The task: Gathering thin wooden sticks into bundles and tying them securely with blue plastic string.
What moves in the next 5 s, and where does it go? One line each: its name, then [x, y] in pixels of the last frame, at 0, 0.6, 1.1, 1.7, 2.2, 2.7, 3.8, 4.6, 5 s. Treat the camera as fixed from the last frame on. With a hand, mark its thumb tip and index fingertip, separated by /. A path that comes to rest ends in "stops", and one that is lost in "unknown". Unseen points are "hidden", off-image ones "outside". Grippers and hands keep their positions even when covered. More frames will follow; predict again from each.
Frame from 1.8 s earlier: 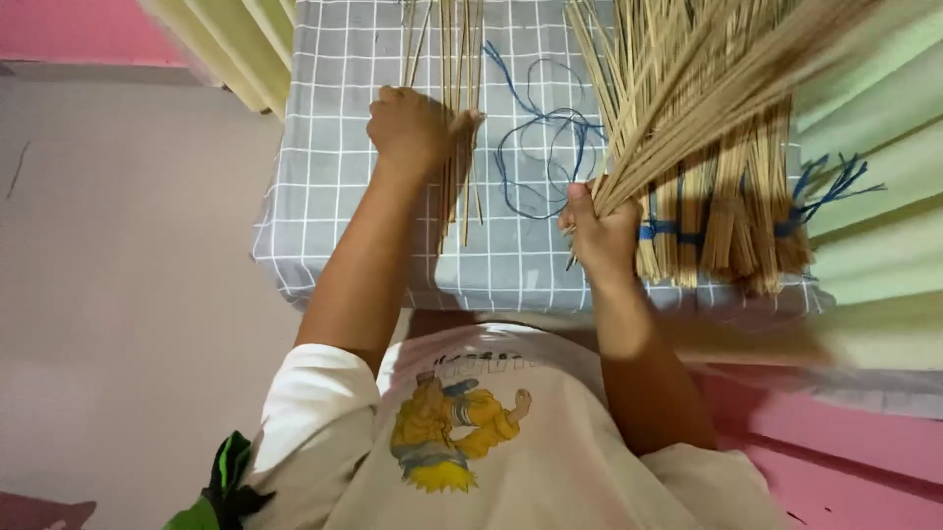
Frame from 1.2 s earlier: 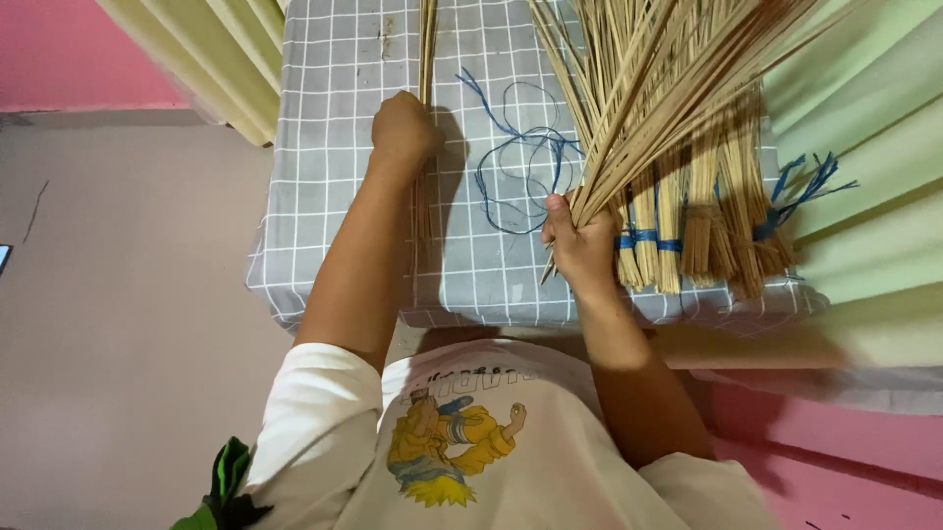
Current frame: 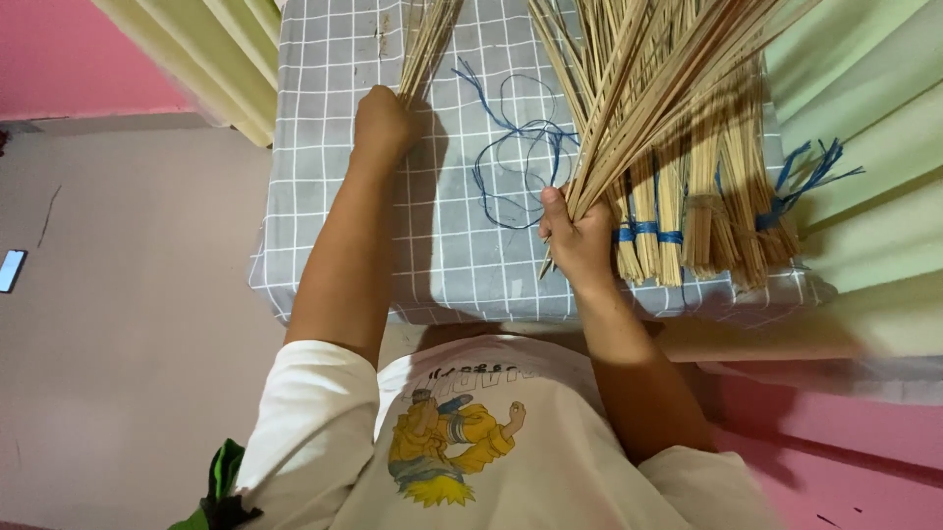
bundle of thin wooden sticks: [651, 103] [647, 104] [652, 107] [654, 94] [610, 70] [635, 65] [316, 77] [312, 141] [267, 161]
small bunch of thin wooden sticks: [415, 74] [341, 34] [239, 55] [265, 58] [468, 76] hidden hidden hidden hidden
left hand: [415, 115]/[403, 118] [341, 52]/[339, 75] [272, 29]/[291, 78] [374, 120]/[384, 147] [444, 190]/[474, 205] [506, 240]/[446, 164] [383, 32]/[369, 73] [383, 170]/[400, 218] [384, 197]/[393, 240]
right hand: [548, 188]/[546, 212] [548, 189]/[544, 214] [549, 189]/[546, 220] [553, 181]/[547, 231] [519, 183]/[504, 170] [518, 157]/[513, 179] [473, 201]/[493, 159] [438, 270]/[450, 278] [435, 283]/[454, 289]

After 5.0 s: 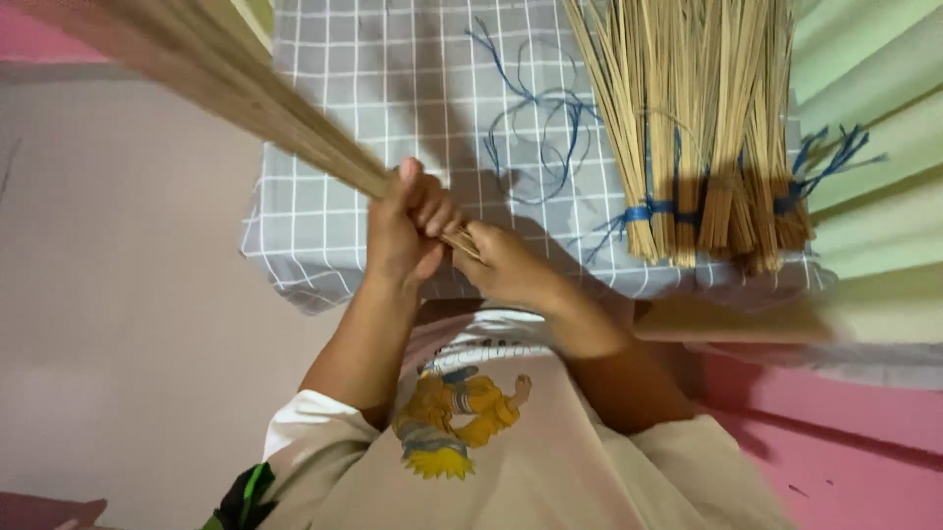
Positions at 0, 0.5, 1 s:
bundle of thin wooden sticks: [273, 110] [240, 150] [245, 195]
left hand: [403, 157]/[409, 206] [414, 203]/[409, 226] [459, 250]/[422, 275]
right hand: [447, 254]/[467, 261] [450, 276]/[453, 264] [430, 306]/[445, 301]

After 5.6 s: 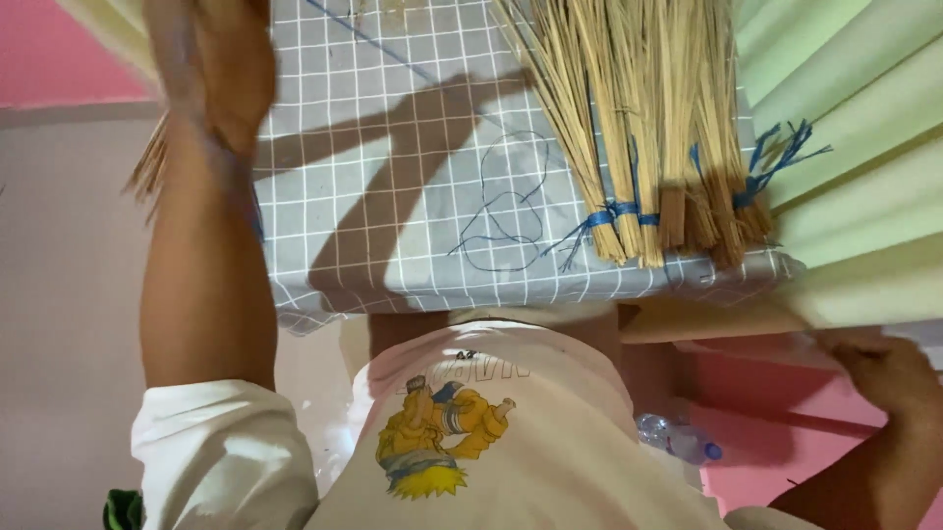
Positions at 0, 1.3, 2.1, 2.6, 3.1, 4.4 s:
bundle of thin wooden sticks: [184, 96] [317, 153] [382, 162] [327, 146] [271, 136] [278, 131]
blue plastic string: [398, 59] [485, 214] [500, 188] [470, 170] [432, 153] [429, 157]
left hand: outside [511, 145]/[481, 178] [518, 160]/[491, 192] [481, 131]/[462, 165] [447, 115]/[430, 146] [443, 111]/[424, 137]
right hand: [836, 344]/[826, 341] [596, 73]/[592, 99] [559, 111]/[545, 129] [514, 179]/[493, 179] [455, 250]/[456, 260] [469, 277]/[437, 284]

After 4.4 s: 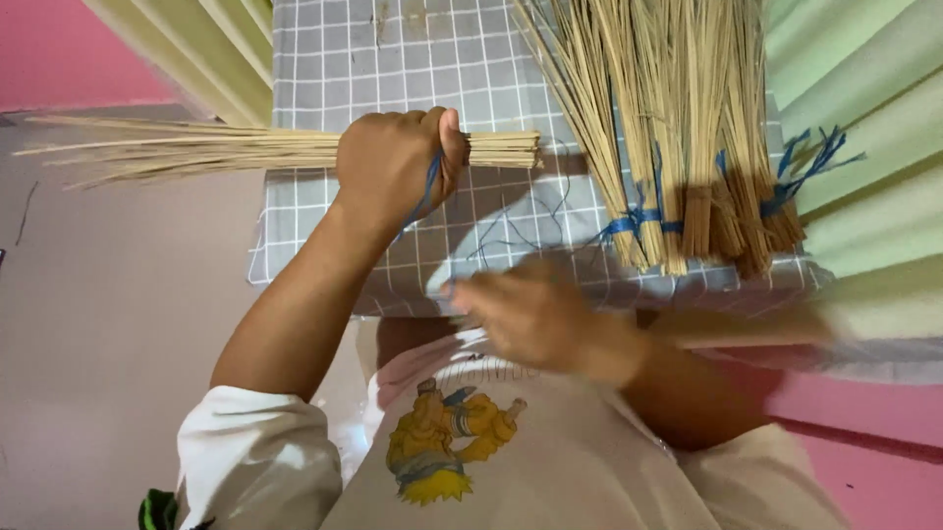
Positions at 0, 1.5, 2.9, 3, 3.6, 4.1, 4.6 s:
bundle of thin wooden sticks: [295, 149] [369, 200] [364, 234] [331, 250] [330, 183] [440, 157] [479, 183]
blue plastic string: [439, 174] [493, 251] [480, 246] [468, 226] [529, 287] [521, 274] [514, 262]
left hand: [453, 130]/[436, 153] [504, 218]/[483, 230] [469, 227]/[458, 247] [458, 204]/[446, 237] [507, 243]/[503, 237] [569, 284]/[546, 281] [472, 250]/[485, 267]
right hand: [477, 291]/[445, 298] [572, 219]/[570, 233] [512, 215]/[492, 217] [493, 262]/[481, 268] [522, 280]/[510, 279] [552, 282]/[538, 282] [544, 261]/[521, 274]

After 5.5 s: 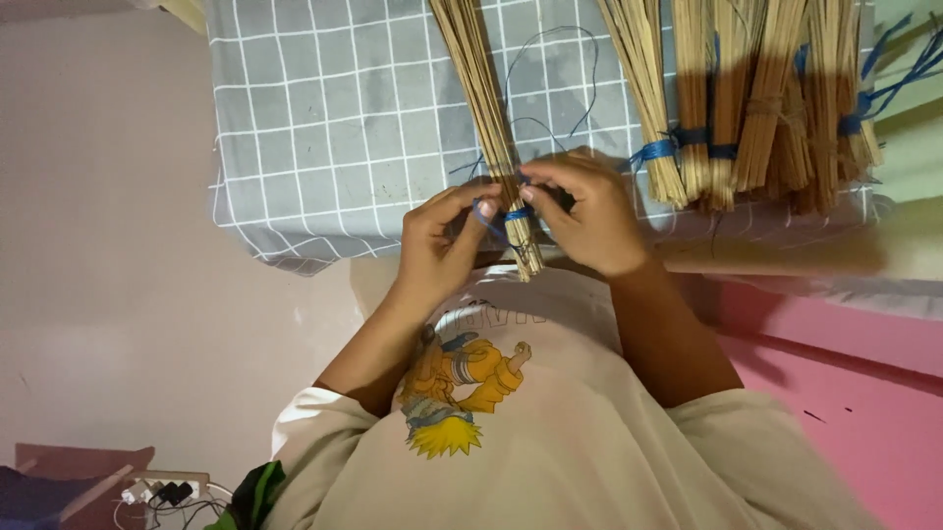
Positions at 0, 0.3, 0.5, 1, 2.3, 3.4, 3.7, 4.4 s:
bundle of thin wooden sticks: [482, 103] [486, 102] [490, 102] [475, 107] [480, 102] [448, 81] [434, 85] [444, 107]
blue plastic string: [513, 215] [516, 201] [519, 200] [512, 200] [537, 199] [499, 214] [530, 183] [510, 215]
left hand: [489, 200]/[501, 187] [416, 170]/[435, 168] [414, 180]/[436, 189] [485, 210]/[487, 241] [418, 310]/[441, 284] [570, 296]/[597, 208] [599, 247]/[623, 176] [496, 210]/[493, 189]
right hand: [530, 189]/[518, 168] [556, 182]/[545, 174] [559, 178]/[549, 168] [542, 184]/[534, 179] [575, 159]/[569, 155] [542, 153]/[536, 146] [566, 251]/[533, 244] [502, 201]/[488, 203]

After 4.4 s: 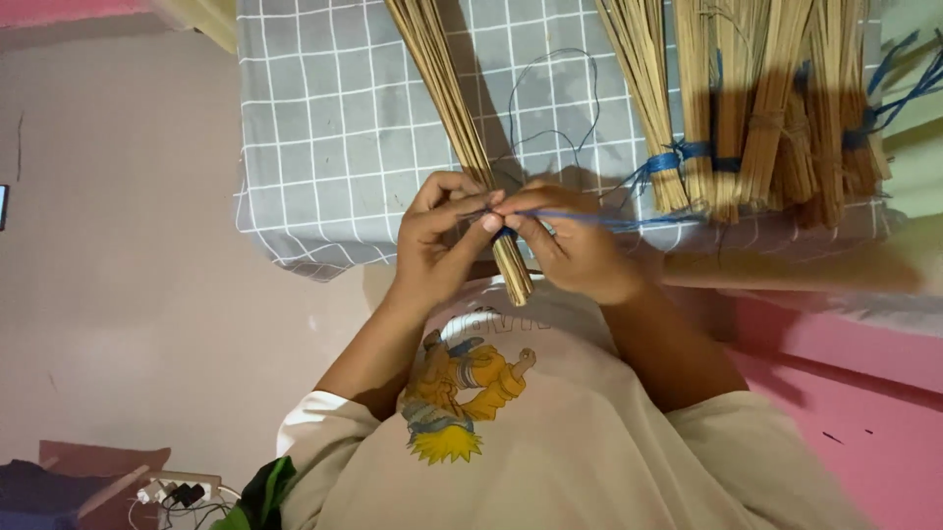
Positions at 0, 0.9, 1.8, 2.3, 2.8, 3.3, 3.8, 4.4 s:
bundle of thin wooden sticks: [454, 118] [461, 113] [402, 89] [416, 98] [506, 70] [507, 92] [486, 97] [470, 98]
blue plastic string: [516, 221] [503, 211] [528, 220] [533, 223] [539, 213] [531, 212] [531, 213] [518, 226]
left hand: [503, 217]/[499, 197] [467, 185]/[486, 189] [529, 223]/[528, 228] [523, 228]/[530, 229] [539, 213]/[550, 212] [519, 220]/[534, 174] [523, 205]/[529, 185] [519, 200]/[523, 188]
right hand: [507, 207]/[494, 209] [534, 241]/[530, 242] [516, 246]/[499, 195] [535, 230]/[518, 195] [549, 210]/[545, 183] [551, 199]/[553, 190] [553, 190]/[571, 172] [520, 194]/[516, 177]

